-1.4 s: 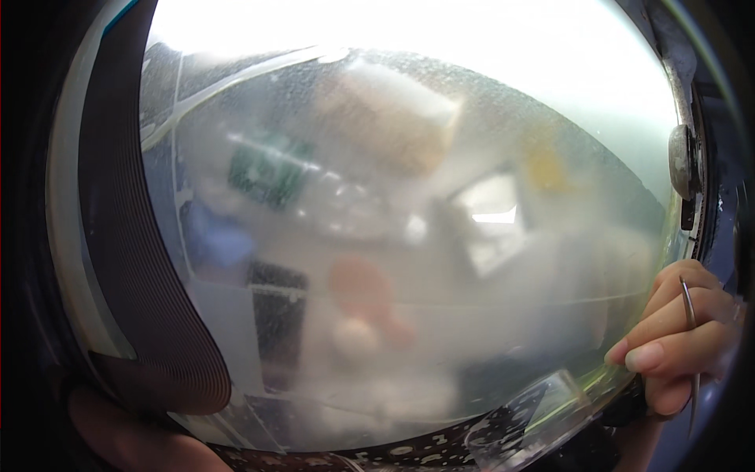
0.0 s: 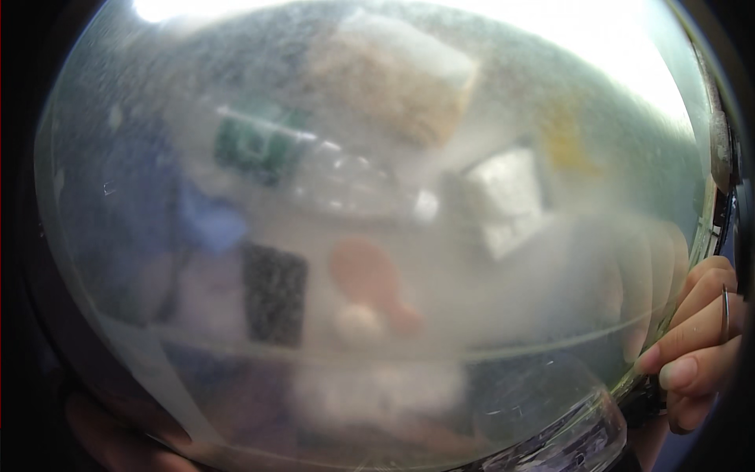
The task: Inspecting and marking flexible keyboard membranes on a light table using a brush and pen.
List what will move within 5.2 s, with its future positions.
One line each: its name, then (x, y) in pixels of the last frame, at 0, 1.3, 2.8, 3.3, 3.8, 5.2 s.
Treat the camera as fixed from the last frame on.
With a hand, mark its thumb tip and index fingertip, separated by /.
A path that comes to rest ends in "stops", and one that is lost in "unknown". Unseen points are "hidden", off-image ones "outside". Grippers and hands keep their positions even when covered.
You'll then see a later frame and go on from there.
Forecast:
black keyboard membrane with ribbon tail: hidden (419, 458) outside outside outside (416, 458)

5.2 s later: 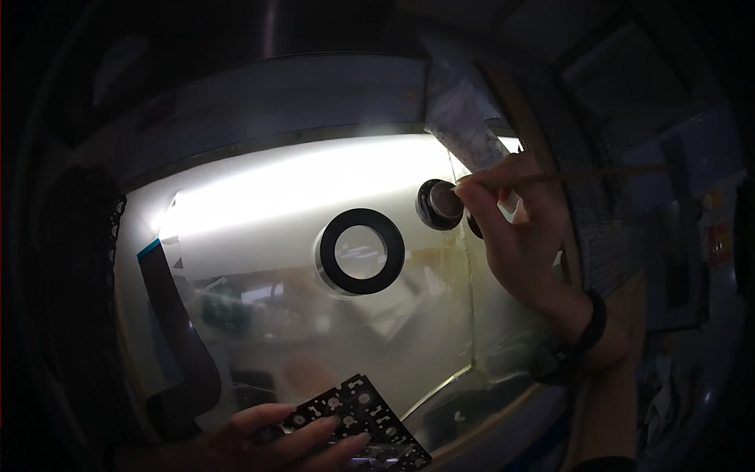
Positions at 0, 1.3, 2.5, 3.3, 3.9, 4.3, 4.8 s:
thin wooden-handled brush: (560, 176) (570, 207) (501, 349) (508, 377) stops
right hand: (462, 190)/(470, 193) (516, 204)/(510, 188) (407, 368)/(451, 361) (390, 381)/(425, 385) (388, 383)/(420, 389) stops

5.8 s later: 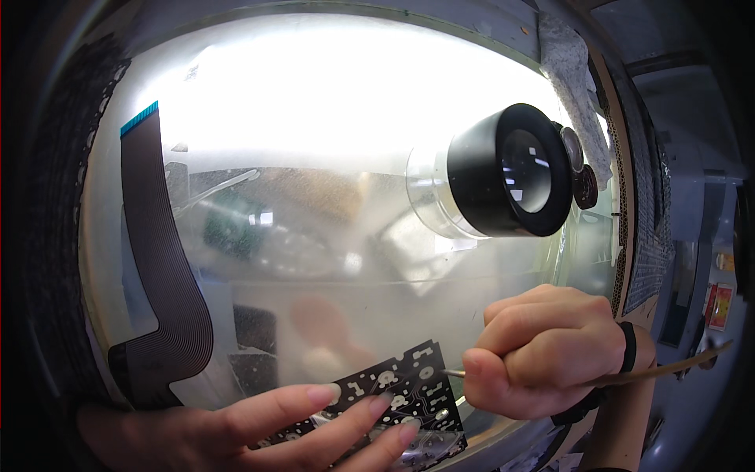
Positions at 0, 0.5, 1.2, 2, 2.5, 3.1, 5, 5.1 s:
thin wooden-handled brush: (611, 379) (613, 376) (610, 372) (608, 375) (609, 367) (610, 357) (656, 138) (661, 147)
left hand: (358, 457)/(407, 463) outside outside outside outside (355, 451)/(407, 467) outside/(381, 470) outside/(383, 469)

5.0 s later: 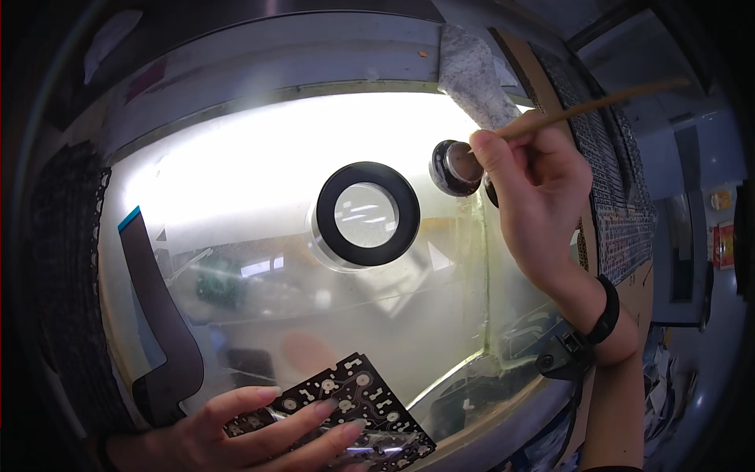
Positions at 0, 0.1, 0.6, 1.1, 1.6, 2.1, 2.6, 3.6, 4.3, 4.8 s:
thin wooden-handled brush: (572, 112) (573, 121) (553, 374) (532, 364) (544, 364) (526, 373) (526, 374) (528, 371) (529, 370) (511, 329)
right hand: (478, 137)/(485, 145) (490, 129)/(493, 128) (426, 433)/(443, 398) (396, 367)/(440, 373) (401, 391)/(442, 380) (397, 369)/(447, 376) (405, 364)/(449, 377) (404, 357)/(449, 372) (401, 362)/(455, 372) (433, 354)/(476, 322)

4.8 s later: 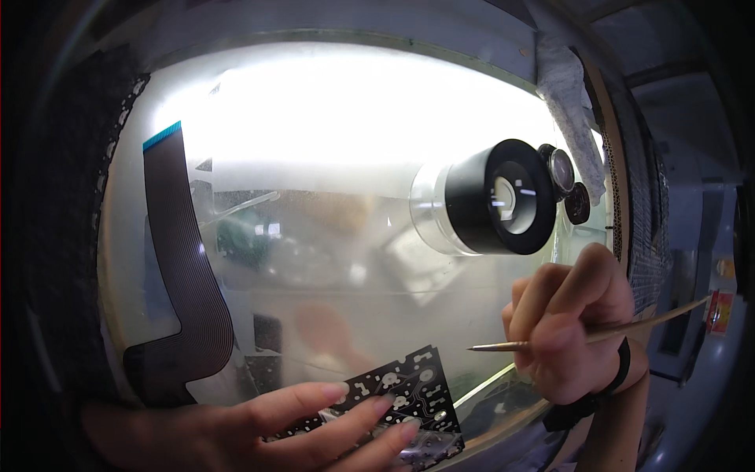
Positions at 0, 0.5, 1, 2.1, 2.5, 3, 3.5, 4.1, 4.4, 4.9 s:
thin wooden-handled brush: (602, 334) (667, 236) (611, 222) (583, 113) (594, 361) (557, 364) (574, 341) (572, 348) (516, 366) (517, 360)
black keyboard membrane with ribbon tail: (360, 430) (341, 424) (319, 419) (262, 438) (285, 449) (293, 449) (270, 469) (285, 444) (289, 442) (297, 446)
left hand: outside (348, 470)/(399, 452) outside/(386, 450) (356, 461)/(407, 437) (350, 468)/(401, 448) outside/(373, 471) outside outside/(361, 459) (344, 458)/(361, 446) (348, 462)/(360, 453)
right hand: (540, 349)/(559, 325) (648, 151)/(622, 136) (580, 162)/(580, 137) (538, 61)/(547, 62) (556, 318)/(579, 324) (497, 330)/(520, 348) (513, 312)/(544, 331) (511, 317)/(536, 336) (466, 338)/(467, 348) (473, 341)/(474, 328)

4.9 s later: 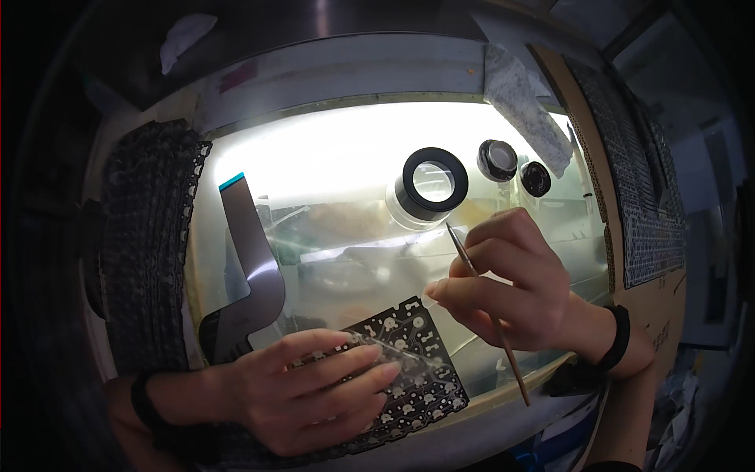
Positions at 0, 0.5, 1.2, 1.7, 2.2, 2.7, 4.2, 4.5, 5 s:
thin wooden-handled brush: (490, 310) (469, 324) (461, 345) (490, 326) (476, 310) (483, 294) (526, 256) hidden hidden
black keyboard membrane with ribbon tail: (324, 399) (327, 397) (327, 396) (291, 403) (291, 403) (291, 403) (218, 363) hidden (634, 226)
left hand: (361, 405)/(370, 397) (357, 408)/(365, 398) (356, 406)/(369, 398) (355, 374)/(359, 329) (349, 349)/(363, 285) (240, 353)/(202, 299) (138, 428)/(119, 408) unknown
right hand: (452, 299)/(442, 283) (459, 301)/(439, 291) (446, 332)/(416, 317) (440, 301)/(439, 290) (428, 266)/(434, 263) (435, 244)/(442, 249) (447, 284)/(444, 261) unknown

